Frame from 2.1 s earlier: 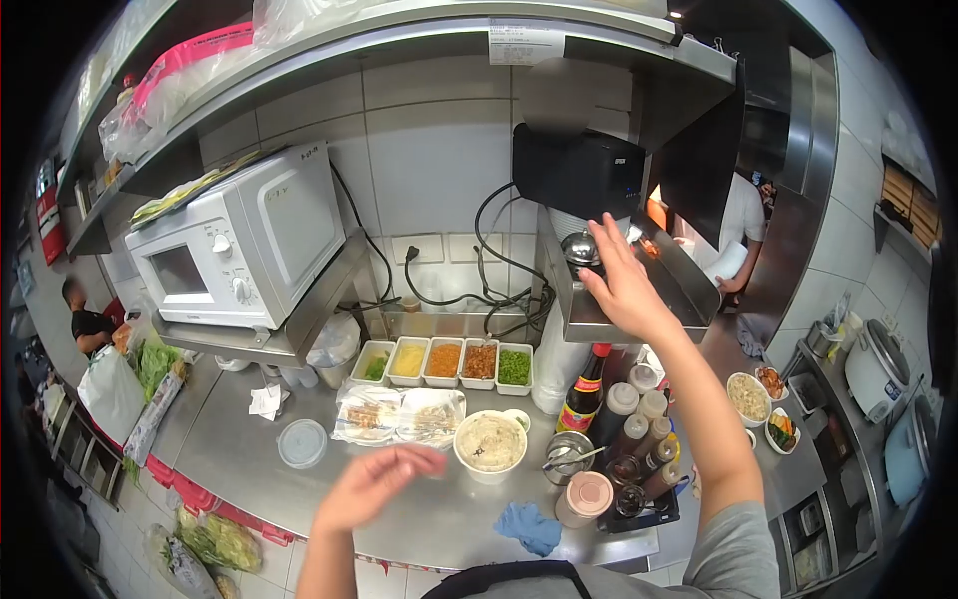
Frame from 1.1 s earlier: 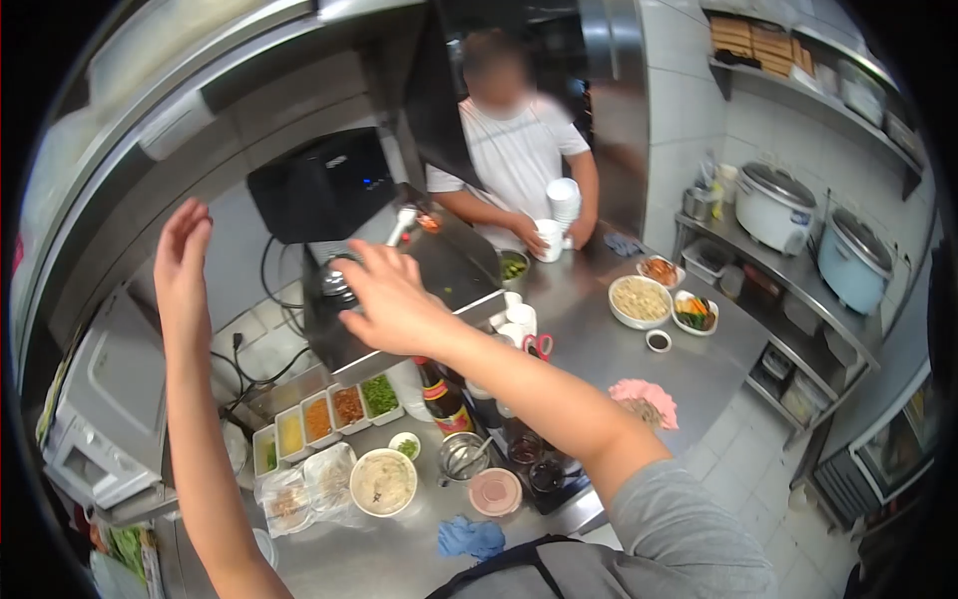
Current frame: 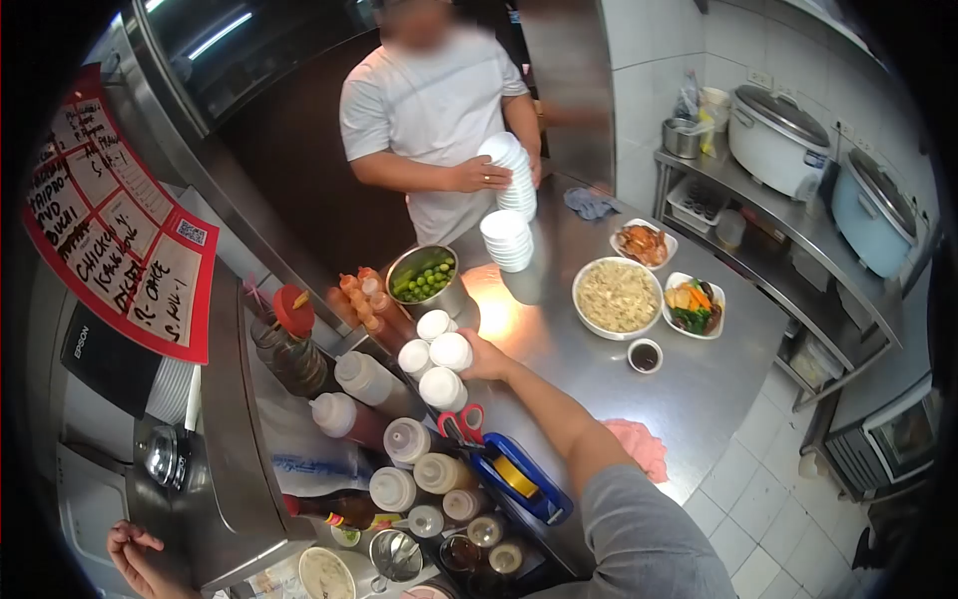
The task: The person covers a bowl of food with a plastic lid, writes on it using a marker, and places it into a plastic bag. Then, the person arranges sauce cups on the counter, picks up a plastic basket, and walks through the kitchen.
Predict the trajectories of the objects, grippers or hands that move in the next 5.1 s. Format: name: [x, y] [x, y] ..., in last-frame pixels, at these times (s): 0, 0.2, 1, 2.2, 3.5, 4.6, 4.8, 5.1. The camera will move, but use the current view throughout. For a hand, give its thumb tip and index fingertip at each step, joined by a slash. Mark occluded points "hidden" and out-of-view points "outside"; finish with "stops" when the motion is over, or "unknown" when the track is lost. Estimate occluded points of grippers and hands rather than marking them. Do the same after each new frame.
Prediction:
stack of small white sauce cups: [451, 352] [454, 354] [552, 427] stops
stack of small white sauce cups: [434, 325] [434, 325] [434, 325] [434, 325] [528, 327] [516, 337] stops
stack of bluish-white bowls: [507, 240] [507, 240] [507, 240] [507, 240] [507, 240] [464, 401] stops
left hand: [126, 538]/[124, 526] [128, 541]/[127, 532] [129, 544]/[130, 532] [130, 546]/[133, 536] stops
right hand: [459, 380]/[456, 334] [463, 377]/[457, 334] [515, 372]/[501, 349] [496, 366]/[484, 348] [492, 359]/[488, 354] [449, 390]/[435, 388] [446, 388]/[432, 382] [463, 322]/[478, 324]

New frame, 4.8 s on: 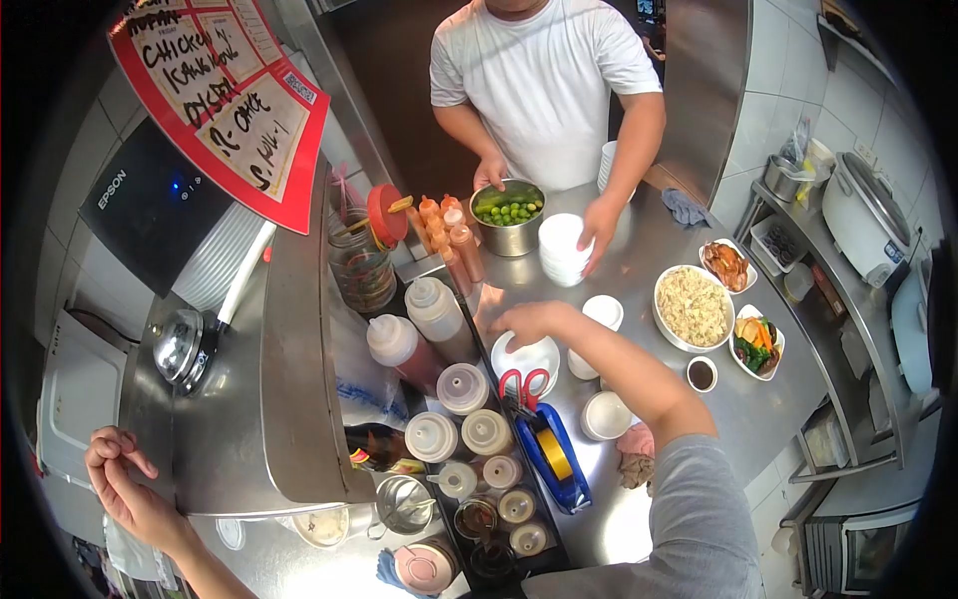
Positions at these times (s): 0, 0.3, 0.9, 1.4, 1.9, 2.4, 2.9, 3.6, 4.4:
stack of white bowls: [564, 249] [564, 249] [497, 304] stops
stack of white bowls: [609, 165] [609, 165] [609, 165] [609, 165] [609, 165] [467, 240] [480, 261] stops
short stack of white bowls: hidden hidden hidden hidden hidden hidden [505, 288] [558, 284] [558, 300]
right hand: [510, 344]/[496, 333] [552, 282]/[564, 289] [516, 311]/[506, 295] [573, 326]/[579, 313] [531, 271]/[520, 262] [479, 267]/[477, 250] [529, 315]/[533, 305] [579, 307]/[579, 299] [503, 255]/[503, 244]

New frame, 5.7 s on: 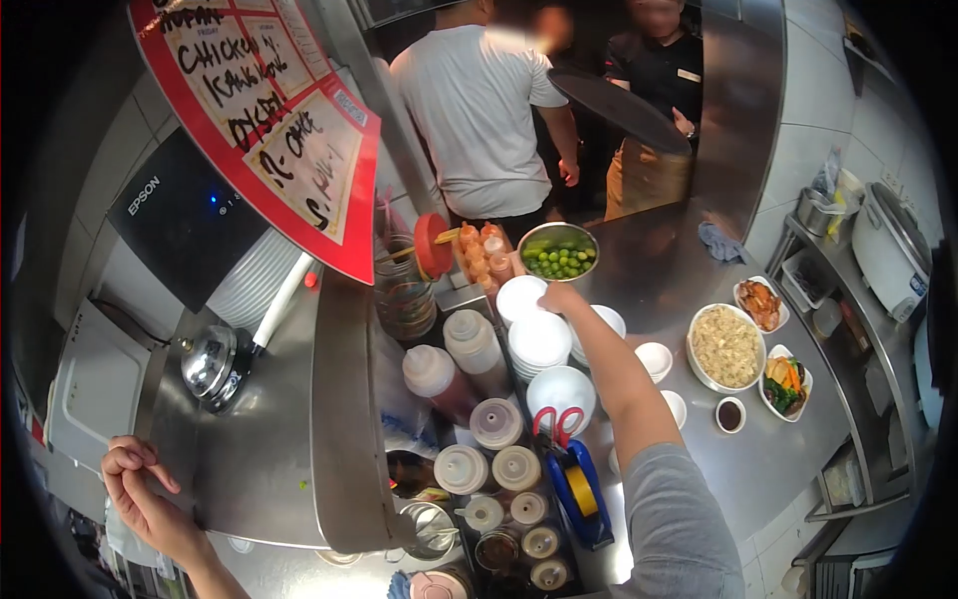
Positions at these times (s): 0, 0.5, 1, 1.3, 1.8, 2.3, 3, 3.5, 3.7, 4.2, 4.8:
stack of white bowls: [522, 301] [524, 302] [528, 292] [532, 284] [614, 292] [598, 319] [601, 321] stops
right hand: [538, 303]/[549, 302] [548, 298]/[551, 298] [544, 293]/[546, 291] [547, 285]/[546, 281] [632, 298]/[628, 296] [629, 311]/[629, 312] [616, 310]/[620, 306] [584, 377]/[588, 364] [633, 407]/[632, 370] [640, 360]/[650, 342] [637, 366]/[642, 347]

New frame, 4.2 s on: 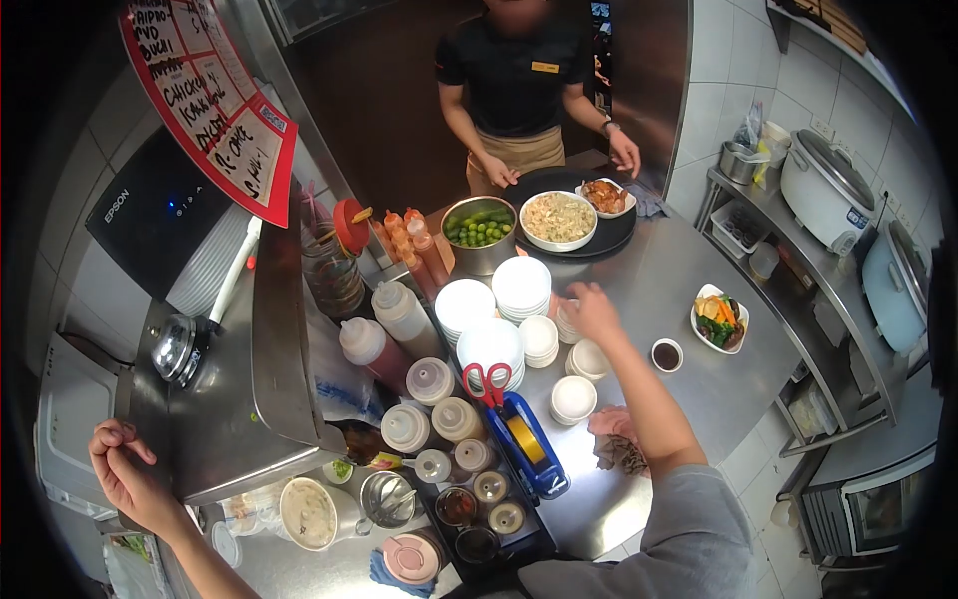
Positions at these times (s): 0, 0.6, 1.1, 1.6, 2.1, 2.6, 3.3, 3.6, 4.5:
stack of small white sauce cups: [572, 400] [572, 400] [572, 400] [572, 400] [572, 400] [565, 402] [544, 376] [540, 372] [546, 377]
right hand: [561, 310]/[569, 293] [562, 318]/[566, 301] [569, 307]/[568, 304] [588, 368]/[606, 340] [586, 345]/[586, 340] [577, 402]/[573, 406] [590, 379]/[611, 350] [540, 393]/[542, 360] [553, 362]/[563, 322]

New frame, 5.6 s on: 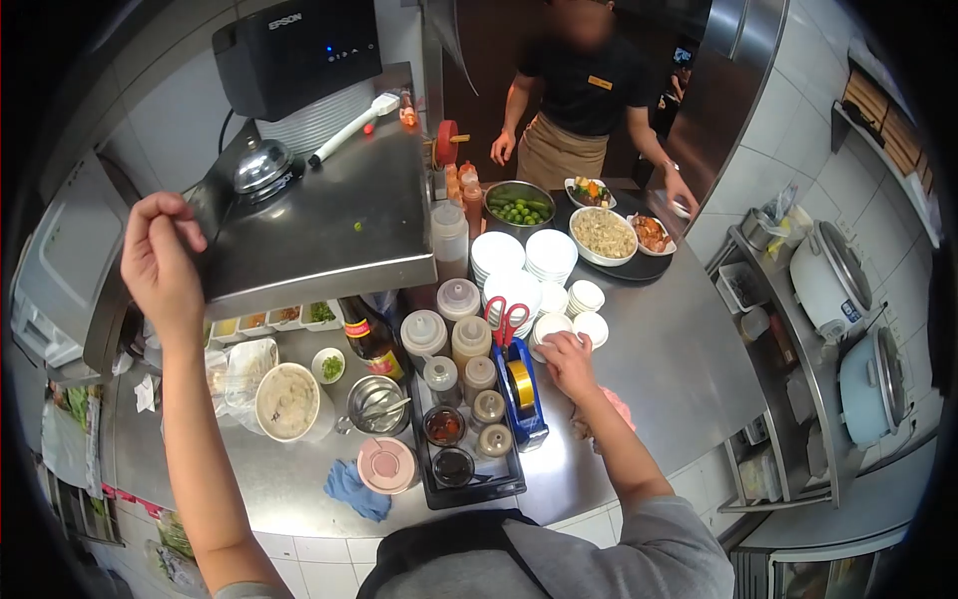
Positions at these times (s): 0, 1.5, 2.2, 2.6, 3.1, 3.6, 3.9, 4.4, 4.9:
stack of small white sauce cups: [551, 332] hidden hidden hidden [494, 378] [494, 378] hidden hidden hidden
left hand: [163, 212]/[180, 206] [227, 588]/[230, 582] outside unknown
right hand: [554, 363]/[540, 349] [325, 582]/[308, 555] [366, 558]/[370, 549] unknown

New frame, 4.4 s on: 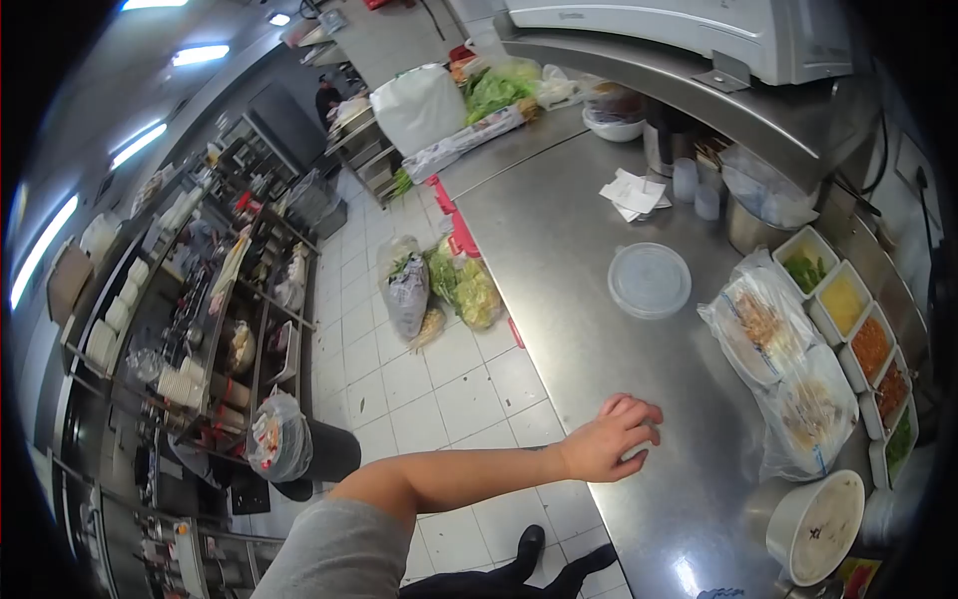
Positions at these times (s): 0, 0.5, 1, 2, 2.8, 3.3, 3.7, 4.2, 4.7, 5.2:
lidded paper bowl of food: [816, 527] [816, 527] [816, 527] [816, 527] [820, 525] [728, 548] [500, 538] outside hidden hidden
red plastic bag: hidden hidden outside [456, 597] [470, 542] [436, 546] [349, 535] hidden hidden hidden
left hand: [640, 454]/[654, 442] [637, 458]/[649, 446] [528, 584]/[536, 576] [422, 566]/[432, 521] [376, 493]/[414, 489] [390, 482]/[438, 472] [360, 575]/[415, 584] unknown
right hand: [691, 552]/[699, 550] [676, 560]/[688, 555] [581, 596]/[583, 592] [522, 592]/[529, 594] [788, 584]/[775, 558] outside/[694, 573] [479, 583]/[484, 545] outside unknown

